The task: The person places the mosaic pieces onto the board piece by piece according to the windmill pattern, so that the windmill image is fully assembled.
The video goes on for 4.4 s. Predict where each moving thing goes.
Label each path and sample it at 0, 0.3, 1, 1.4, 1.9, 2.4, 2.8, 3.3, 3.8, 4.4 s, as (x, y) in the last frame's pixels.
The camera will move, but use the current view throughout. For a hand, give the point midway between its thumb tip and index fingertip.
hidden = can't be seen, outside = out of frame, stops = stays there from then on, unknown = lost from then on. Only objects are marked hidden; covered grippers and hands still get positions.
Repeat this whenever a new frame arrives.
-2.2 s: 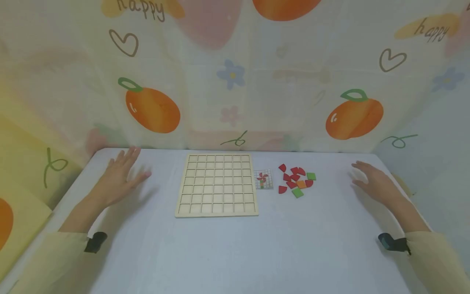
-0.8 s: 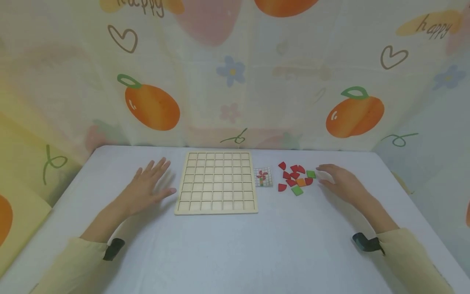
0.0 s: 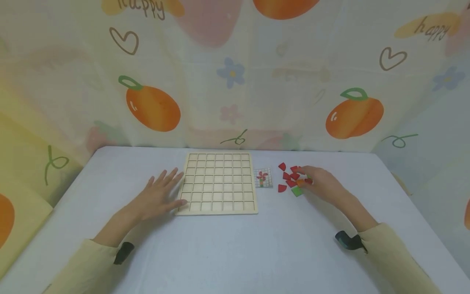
red quarter-circle mosaic piece: (282, 188) (282, 188) (281, 188) (281, 189) (284, 183) (280, 172) (275, 167) (256, 162) (236, 158) (221, 161)
left hand: (181, 186) (184, 189) (186, 195) (188, 197) unknown
right hand: (292, 180) (282, 184) (273, 189) (275, 192) (276, 187) (271, 174) (265, 169) (250, 160) (230, 157) (215, 158)

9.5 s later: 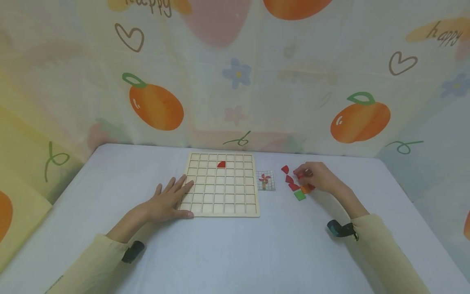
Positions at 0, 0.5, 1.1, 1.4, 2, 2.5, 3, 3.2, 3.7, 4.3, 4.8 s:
red quarter-circle mosaic piece: (300, 176) (296, 171) (287, 165) (280, 163) (269, 162) (259, 162) (244, 168) (239, 168) (222, 169) stops
right hand: (291, 177) (287, 171) (278, 167) (271, 164) (262, 160) (253, 161) (238, 166) (233, 166) (217, 166) stops

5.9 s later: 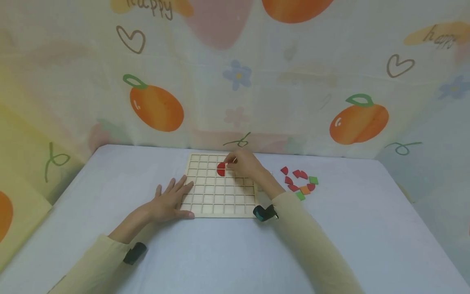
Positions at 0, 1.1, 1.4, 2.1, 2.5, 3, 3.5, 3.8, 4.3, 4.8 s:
red quarter-circle mosaic piece: (285, 171) (285, 171) (285, 171) (281, 167) (273, 164) (263, 161) (252, 165) (243, 168) (231, 173) (230, 173)
right hand: (222, 165) (274, 161) (279, 166) (275, 167) (268, 164) (258, 160) (248, 163) (237, 166) (225, 169) (223, 171)

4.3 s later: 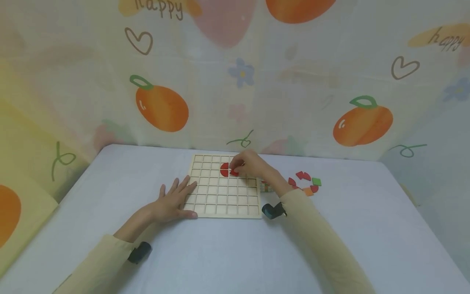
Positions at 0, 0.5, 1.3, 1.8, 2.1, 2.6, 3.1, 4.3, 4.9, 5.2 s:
red quarter-circle mosaic piece: (306, 176) (306, 176) (306, 176) (306, 176) (306, 176) (306, 176) (306, 176) (307, 176) (300, 169) (292, 168)
right hand: (228, 170) (226, 172) (232, 172) (248, 169) (262, 169) (278, 170) (295, 171) (299, 175) (293, 168) (286, 168)

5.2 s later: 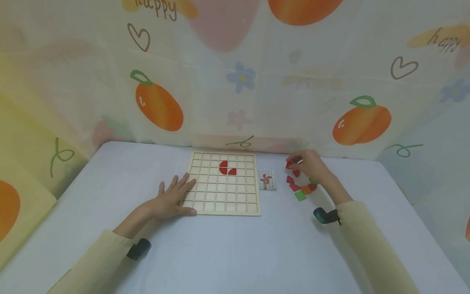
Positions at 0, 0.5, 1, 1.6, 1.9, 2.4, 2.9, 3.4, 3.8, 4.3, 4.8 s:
red quarter-circle mosaic piece: (289, 164) (275, 165) (259, 165) (243, 171) stops
right hand: (283, 165) (270, 165) (252, 165) (237, 169) (234, 169) (234, 171) (239, 167) (258, 164) (269, 166) (280, 175) (281, 178)

